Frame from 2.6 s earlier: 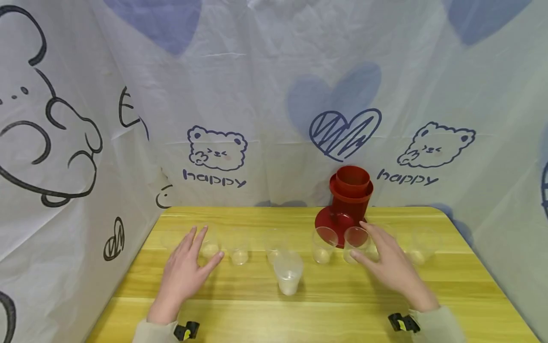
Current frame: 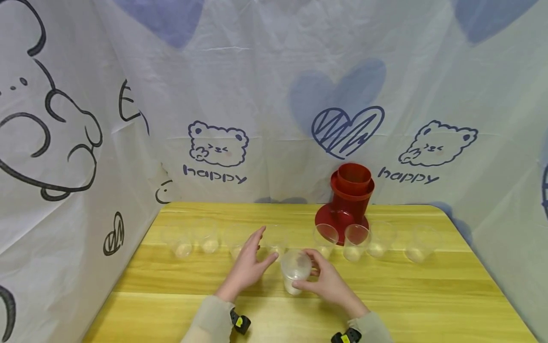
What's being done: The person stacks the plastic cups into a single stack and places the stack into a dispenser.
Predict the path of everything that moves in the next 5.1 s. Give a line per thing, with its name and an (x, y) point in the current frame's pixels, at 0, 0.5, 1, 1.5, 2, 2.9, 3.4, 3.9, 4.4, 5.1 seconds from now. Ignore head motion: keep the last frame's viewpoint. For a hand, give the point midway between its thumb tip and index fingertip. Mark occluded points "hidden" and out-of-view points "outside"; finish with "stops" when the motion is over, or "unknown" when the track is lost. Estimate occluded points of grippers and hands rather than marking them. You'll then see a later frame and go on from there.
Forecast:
clear plastic cup: (277, 244) (277, 244) (277, 244) (277, 244) (276, 241) (268, 225) (271, 227) (281, 233) (291, 237) (294, 249)
left hand: (269, 235) (272, 230) (273, 230) (273, 231) (274, 231) (266, 217) (269, 220) (277, 225) (285, 230) (289, 239)

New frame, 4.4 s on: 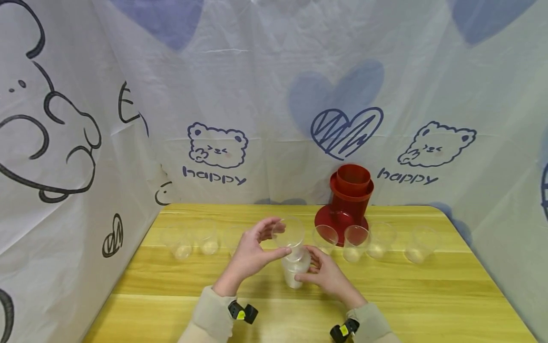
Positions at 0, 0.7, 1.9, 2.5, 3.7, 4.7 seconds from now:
clear plastic cup: (290, 238) (293, 250) (295, 260) (296, 262) hidden hidden
left hand: (285, 231) (288, 240) (289, 251) (289, 251) (247, 229) (241, 228)

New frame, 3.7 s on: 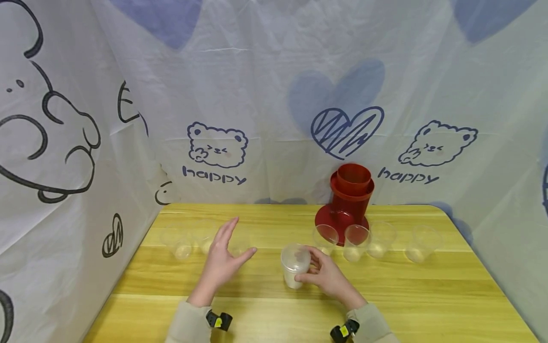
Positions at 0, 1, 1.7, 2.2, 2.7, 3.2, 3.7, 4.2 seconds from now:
clear plastic cup: (239, 243) (239, 243) (241, 246) (243, 247) (245, 245) (247, 242) (249, 241) (250, 238)

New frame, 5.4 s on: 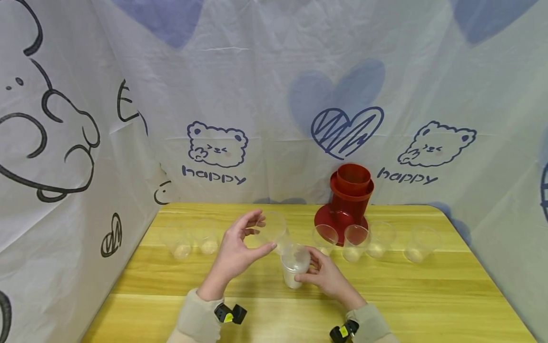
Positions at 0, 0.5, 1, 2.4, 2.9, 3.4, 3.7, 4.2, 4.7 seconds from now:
clear plastic cup: (273, 233) (282, 237) (285, 240) (294, 254) (295, 259) stops
left hand: (268, 225) (275, 229) (278, 232) (288, 242) (288, 248) stops

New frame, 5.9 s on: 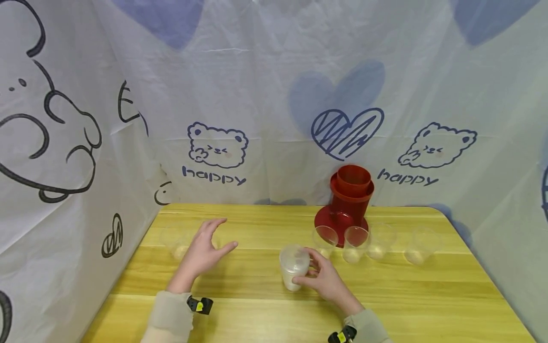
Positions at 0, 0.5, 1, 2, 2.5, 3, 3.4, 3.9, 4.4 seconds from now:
clear plastic cup: (207, 239) (207, 239) (207, 239) (217, 240) (220, 242) (224, 243) (228, 242) (233, 237) (240, 235)
left hand: (232, 228) (217, 223) (216, 222) (220, 225) (222, 227) (225, 226) (229, 228) (236, 227) (242, 225)

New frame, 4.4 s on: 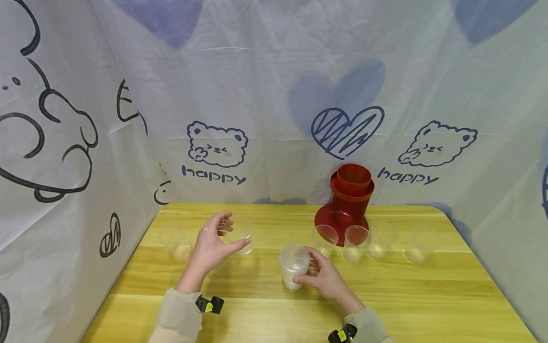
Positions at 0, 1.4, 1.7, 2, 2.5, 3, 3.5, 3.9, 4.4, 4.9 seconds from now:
clear plastic cup: (241, 235) (270, 231) (277, 231) (283, 234) (290, 239) (293, 248) (294, 255) (294, 258) stops
left hand: (241, 225) (271, 225) (277, 225) (282, 226) (289, 231) (288, 238) (291, 245) (290, 248) stops

